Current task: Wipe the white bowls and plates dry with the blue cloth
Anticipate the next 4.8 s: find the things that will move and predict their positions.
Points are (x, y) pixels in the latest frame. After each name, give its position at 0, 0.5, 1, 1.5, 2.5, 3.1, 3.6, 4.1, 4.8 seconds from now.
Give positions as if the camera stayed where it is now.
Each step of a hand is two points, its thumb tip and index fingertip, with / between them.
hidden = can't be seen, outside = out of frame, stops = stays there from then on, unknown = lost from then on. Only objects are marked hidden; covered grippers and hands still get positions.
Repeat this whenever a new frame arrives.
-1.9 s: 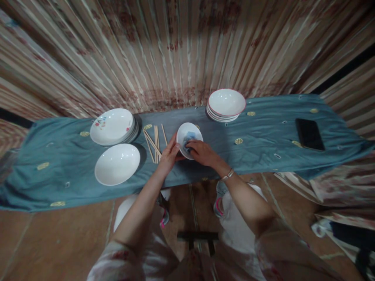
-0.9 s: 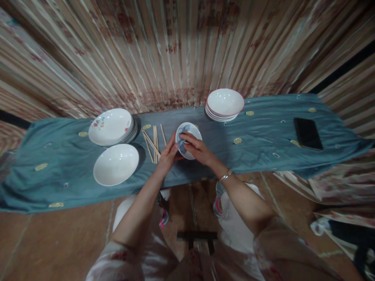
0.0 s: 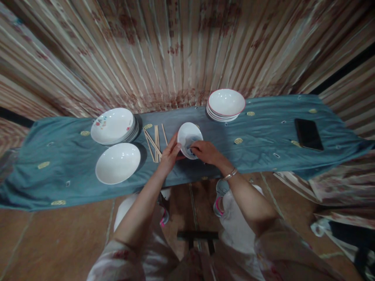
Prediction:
small white bowl with red flower pattern: (190, 140) (190, 140) (189, 141) (191, 145) (183, 139) (180, 139) (177, 140) (177, 139) (177, 136)
light blue cloth: (191, 145) (189, 147) (198, 148) (201, 143) (188, 133) (186, 130) (180, 129) (177, 130) (191, 134)
left hand: (182, 144)/(178, 133) (183, 144)/(175, 134) (185, 150)/(180, 139) (189, 153)/(188, 145) (182, 141)/(177, 142) (178, 141)/(177, 140) (174, 140)/(171, 134) unknown
right hand: (192, 149)/(188, 151) (185, 150)/(182, 152) (192, 154)/(193, 155) (194, 148)/(193, 145) (184, 151)/(176, 140) (191, 131)/(184, 120) (182, 139)/(177, 125) (180, 136)/(175, 124) (194, 132)/(191, 124)

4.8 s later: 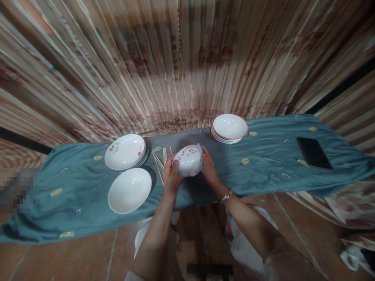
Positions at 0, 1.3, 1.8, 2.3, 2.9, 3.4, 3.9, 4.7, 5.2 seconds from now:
small white bowl with red flower pattern: (188, 161) (193, 160) (194, 159) stops
light blue cloth: (200, 156) (199, 149) (193, 154) (194, 151) (200, 149) (204, 150) (206, 153) (202, 145) (205, 150)
left hand: (178, 159)/(178, 156) (184, 159)/(189, 164) unknown
right hand: (203, 154)/(199, 147) (203, 155)/(198, 142) (187, 170)/(181, 157) (191, 165)/(186, 153) (202, 153)/(199, 143) (206, 149)/(202, 142) (207, 147)/(202, 142) stops

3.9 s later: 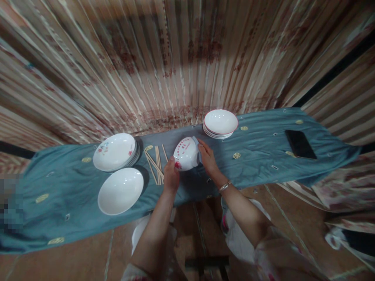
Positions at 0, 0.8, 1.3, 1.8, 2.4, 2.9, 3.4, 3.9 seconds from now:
small white bowl with red flower pattern: (186, 154) (187, 154) (185, 154) (183, 153) (178, 156) stops
light blue cloth: (198, 150) (193, 142) (197, 146) (197, 152) (191, 158) (189, 160) (184, 159) (179, 157)
right hand: (199, 144)/(193, 139) (196, 143)/(191, 137) (198, 142)/(193, 139) (198, 145)/(191, 141) (191, 155)/(191, 146) (187, 164)/(192, 150) (184, 169)/(184, 153) (180, 169)/(174, 158)

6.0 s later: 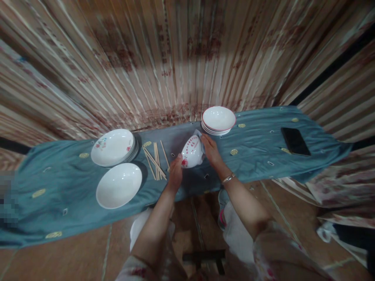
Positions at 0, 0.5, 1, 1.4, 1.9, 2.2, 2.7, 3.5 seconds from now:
small white bowl with red flower pattern: (192, 151) (189, 150) (185, 151) (182, 153) (181, 153) (179, 153) (178, 152) (181, 149)
light blue cloth: (200, 137) (200, 144) (198, 147) (196, 148) (195, 151) (192, 154) (185, 157) (179, 153)
left hand: (181, 152)/(188, 159) (178, 154)/(182, 155) (171, 152)/(179, 147) (169, 151)/(176, 144) (168, 153)/(176, 144) (167, 153)/(174, 144) (166, 153)/(174, 144) (166, 153)/(179, 146)
right hand: (201, 135)/(196, 134) (200, 137)/(194, 138) (198, 140)/(192, 144) (197, 143)/(191, 141) (195, 147)/(193, 142) (191, 154)/(192, 144) (186, 167)/(184, 151) (177, 167)/(170, 159)

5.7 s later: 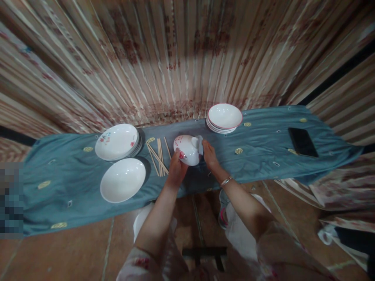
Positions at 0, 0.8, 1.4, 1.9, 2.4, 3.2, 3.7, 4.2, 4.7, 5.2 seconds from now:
small white bowl with red flower pattern: hidden (184, 149) (186, 148) (189, 148) (192, 148) (197, 149) (193, 149) (189, 149) (186, 150) (184, 149)
light blue cloth: (200, 146) (191, 153) (186, 151) (185, 150) (193, 146) (204, 139) (204, 143) (201, 147) (197, 148) (191, 152)
right hand: (204, 141)/(196, 142) (188, 163)/(192, 147) (186, 163)/(181, 151) (187, 159)/(183, 147) (193, 150)/(189, 139) (206, 136)/(200, 135) (206, 137)/(203, 144) (204, 141)/(198, 140) (195, 152)/(199, 139) (187, 162)/(191, 146)

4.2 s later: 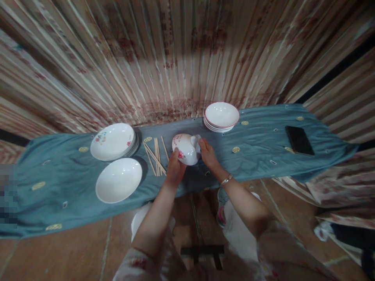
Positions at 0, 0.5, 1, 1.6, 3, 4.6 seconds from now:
light blue cloth: (198, 146) (194, 147) (188, 152) (193, 152) (194, 147) (194, 148)
right hand: (201, 140)/(195, 139) (192, 151)/(196, 138) (184, 161)/(188, 145) (193, 157)/(195, 142) (197, 152)/(191, 144) (197, 152)/(190, 144)

